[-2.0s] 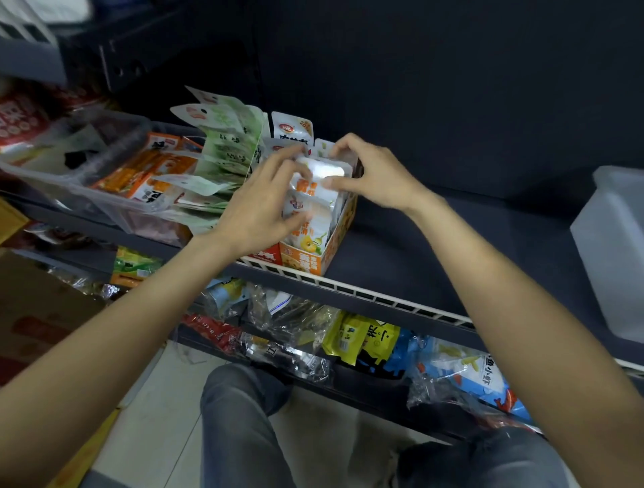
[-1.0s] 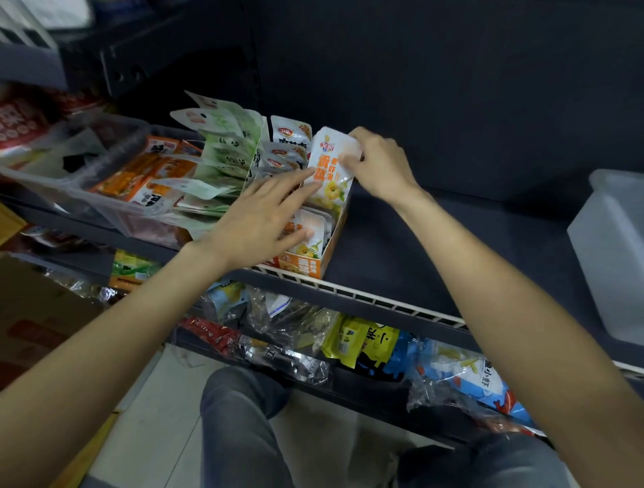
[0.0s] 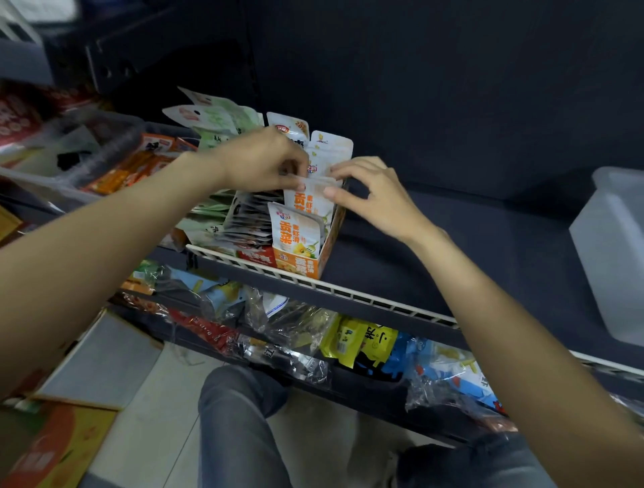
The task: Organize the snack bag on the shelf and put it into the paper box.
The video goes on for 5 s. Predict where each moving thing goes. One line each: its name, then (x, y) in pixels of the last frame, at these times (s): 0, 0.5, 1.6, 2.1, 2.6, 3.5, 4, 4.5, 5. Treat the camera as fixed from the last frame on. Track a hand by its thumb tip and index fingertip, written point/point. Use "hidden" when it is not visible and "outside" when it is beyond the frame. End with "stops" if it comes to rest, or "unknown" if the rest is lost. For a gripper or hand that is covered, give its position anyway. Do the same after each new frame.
bunch of white and orange snack packets: (313, 198) (312, 198) (334, 167) (337, 167) (346, 159) (317, 194) (319, 192) (315, 200) (316, 216)
bunch of red and white snack packets: (252, 211) (252, 211) (252, 211) (252, 211) (252, 211) (252, 211) (252, 211) (252, 211) (228, 207)
left hand: (303, 183)/(301, 178) (293, 221)/(305, 200) (349, 174)/(320, 141) (347, 178)/(331, 140) (354, 158)/(339, 123) (325, 246)/(312, 249) (319, 252)/(314, 247) (255, 238)/(258, 215) (229, 252)/(240, 231)
right hand: (324, 189)/(325, 179) (332, 182)/(348, 164) (352, 141)/(337, 137) (356, 162)/(352, 141) (362, 157)/(357, 137) (336, 181)/(340, 184) (332, 177)/(332, 176) (305, 195)/(350, 170) (272, 180)/(267, 163)

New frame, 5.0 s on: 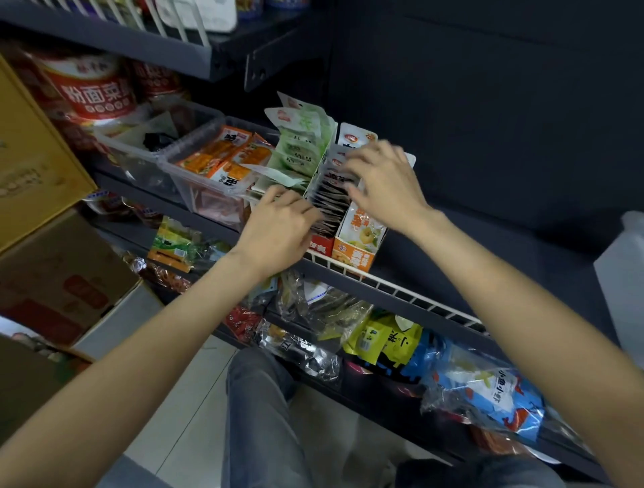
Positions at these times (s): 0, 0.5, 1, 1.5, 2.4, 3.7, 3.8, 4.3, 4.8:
bunch of red and white snack packets: (332, 193) (341, 174) (330, 201) (335, 191) (339, 184) (337, 190) (338, 190) (335, 194) (339, 187)
left hand: (300, 235)/(313, 219) (361, 226)/(351, 206) (339, 183)/(348, 161) (342, 135)/(359, 131) (326, 209)/(338, 184) (344, 162)/(345, 134) (341, 162)/(343, 129) (334, 162)/(340, 145) (324, 229)/(332, 200)
right hand: (348, 179)/(344, 165) (354, 149)/(351, 143) (352, 147)/(344, 142) (365, 144)/(351, 141) (363, 150)/(353, 132) (365, 144)/(352, 143) (361, 133)/(352, 137) (355, 147)/(357, 139) (365, 154)/(355, 136)

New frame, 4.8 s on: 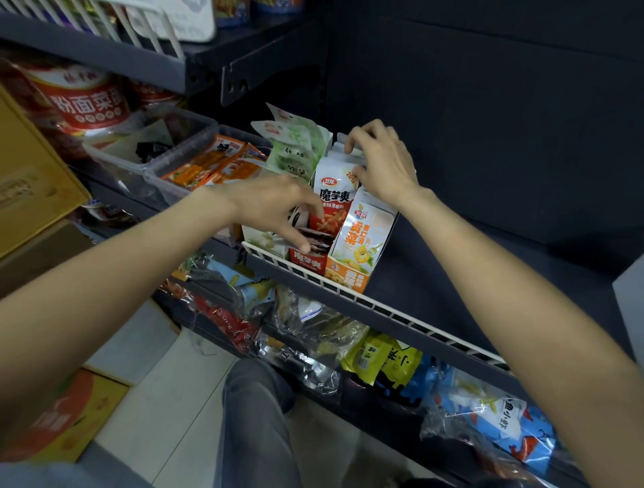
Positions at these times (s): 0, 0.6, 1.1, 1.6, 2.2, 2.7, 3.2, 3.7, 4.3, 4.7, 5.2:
bunch of red and white snack packets: (331, 203) (325, 216) (326, 220) (330, 217) (331, 212) (339, 199) (344, 197) (338, 194) (339, 186) (342, 189) (338, 197)
left hand: (313, 250)/(324, 217) (326, 177)/(348, 167) (318, 202)/(329, 171) (313, 205)/(330, 173) (304, 204)/(322, 173) (332, 208)/(341, 170) (349, 202)/(346, 166) (348, 207)/(316, 170) (355, 206)/(335, 172) (342, 198)/(342, 166) (336, 213)/(328, 176)
right hand: (361, 167)/(350, 148) (351, 172)/(351, 149) (346, 177)/(351, 145) (342, 172)/(345, 161) (340, 155)/(347, 162) (361, 166)/(362, 142) (364, 153)/(357, 154) (363, 164)/(358, 154) (364, 164)/(359, 155) (364, 168)/(359, 154) (351, 173)/(345, 177)

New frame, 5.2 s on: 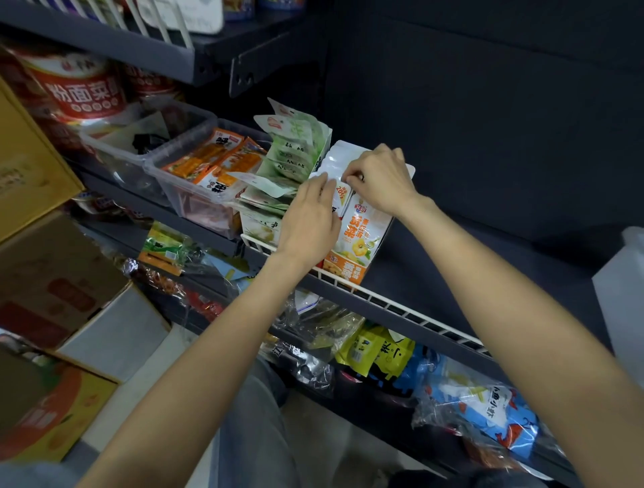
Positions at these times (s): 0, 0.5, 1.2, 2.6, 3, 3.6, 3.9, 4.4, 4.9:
bunch of red and white snack packets: (336, 191) (340, 192) (326, 208) (334, 188) (322, 213) stops
left hand: (335, 206)/(328, 170) (348, 202)/(340, 170) (311, 232)/(324, 195) (353, 193)/(352, 165) (287, 202)/(290, 194) (262, 163)/(274, 130) (267, 164)/(274, 166) (273, 160)/(283, 140) (272, 158)/(282, 154)
right hand: (350, 168)/(343, 172) (356, 175)/(347, 169) (346, 181)/(351, 179) (359, 165)/(352, 149) (356, 177)/(345, 149) (288, 159)/(299, 107) (314, 141)/(314, 100) (305, 149)/(297, 142) (321, 128)/(320, 128)

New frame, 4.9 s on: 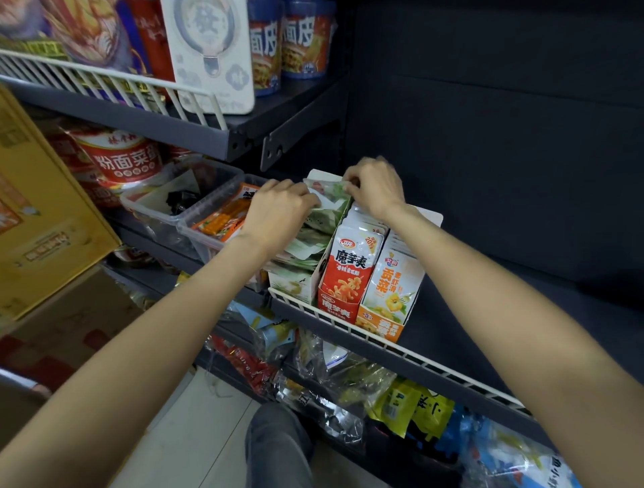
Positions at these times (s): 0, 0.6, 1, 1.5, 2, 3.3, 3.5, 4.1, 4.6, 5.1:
bunch of pale green snack packets: (318, 219) (326, 211) (320, 213) (311, 219) (314, 214) (302, 213) (303, 214) (304, 214) (308, 218) (305, 222)
left hand: (299, 214)/(308, 210) (314, 197)/(330, 152) (300, 211)/(308, 200) (294, 258)/(284, 254) (301, 233)/(302, 228) (287, 253)/(303, 247) (292, 270)/(304, 249) (288, 245)/(302, 244) (298, 220)/(299, 217) (283, 264)/(293, 244)
right hand: (345, 182)/(344, 180) (340, 196)/(343, 163) (336, 217)/(333, 179) (329, 191)/(345, 167) (342, 200)/(339, 181) (322, 216)/(329, 186) (322, 218)/(329, 187) (321, 219)/(328, 187) (311, 233)/(323, 191) (321, 209)/(325, 191)

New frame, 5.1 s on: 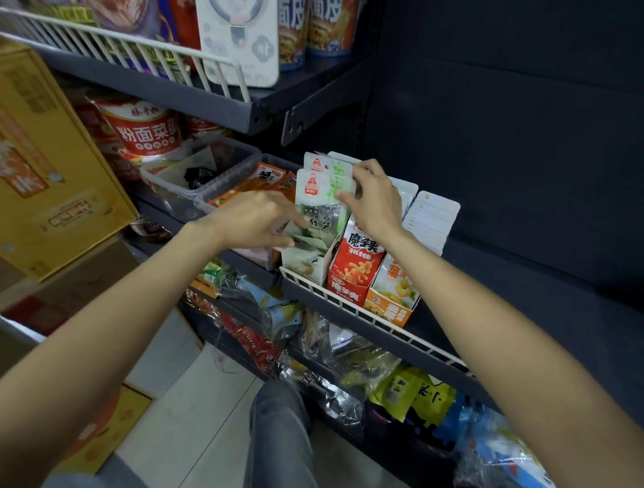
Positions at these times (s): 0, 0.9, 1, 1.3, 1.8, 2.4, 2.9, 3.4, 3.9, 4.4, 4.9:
bunch of pale green snack packets: (320, 203) (318, 208) (324, 207) (325, 201) (326, 199) (340, 185) (341, 181) (346, 181) (339, 198) (342, 195) (330, 205)
left hand: (296, 242)/(307, 223) (306, 192)/(307, 189) (314, 187)/(317, 184) (321, 193)/(293, 149) (313, 177)/(294, 142) (359, 200)/(332, 152) (354, 182)/(330, 145) (368, 190)/(341, 144) (354, 197)/(338, 174) (359, 197)/(347, 157) (317, 222)/(306, 172)
right hand: (336, 191)/(342, 173) (342, 189)/(357, 168) (348, 182)/(355, 173) (336, 198)/(354, 164) (337, 182)/(354, 198) (359, 166)/(355, 155) (363, 150)/(373, 174) (363, 144)/(359, 144) (364, 163)/(356, 165) (362, 162)/(359, 160) (362, 183)/(356, 173)

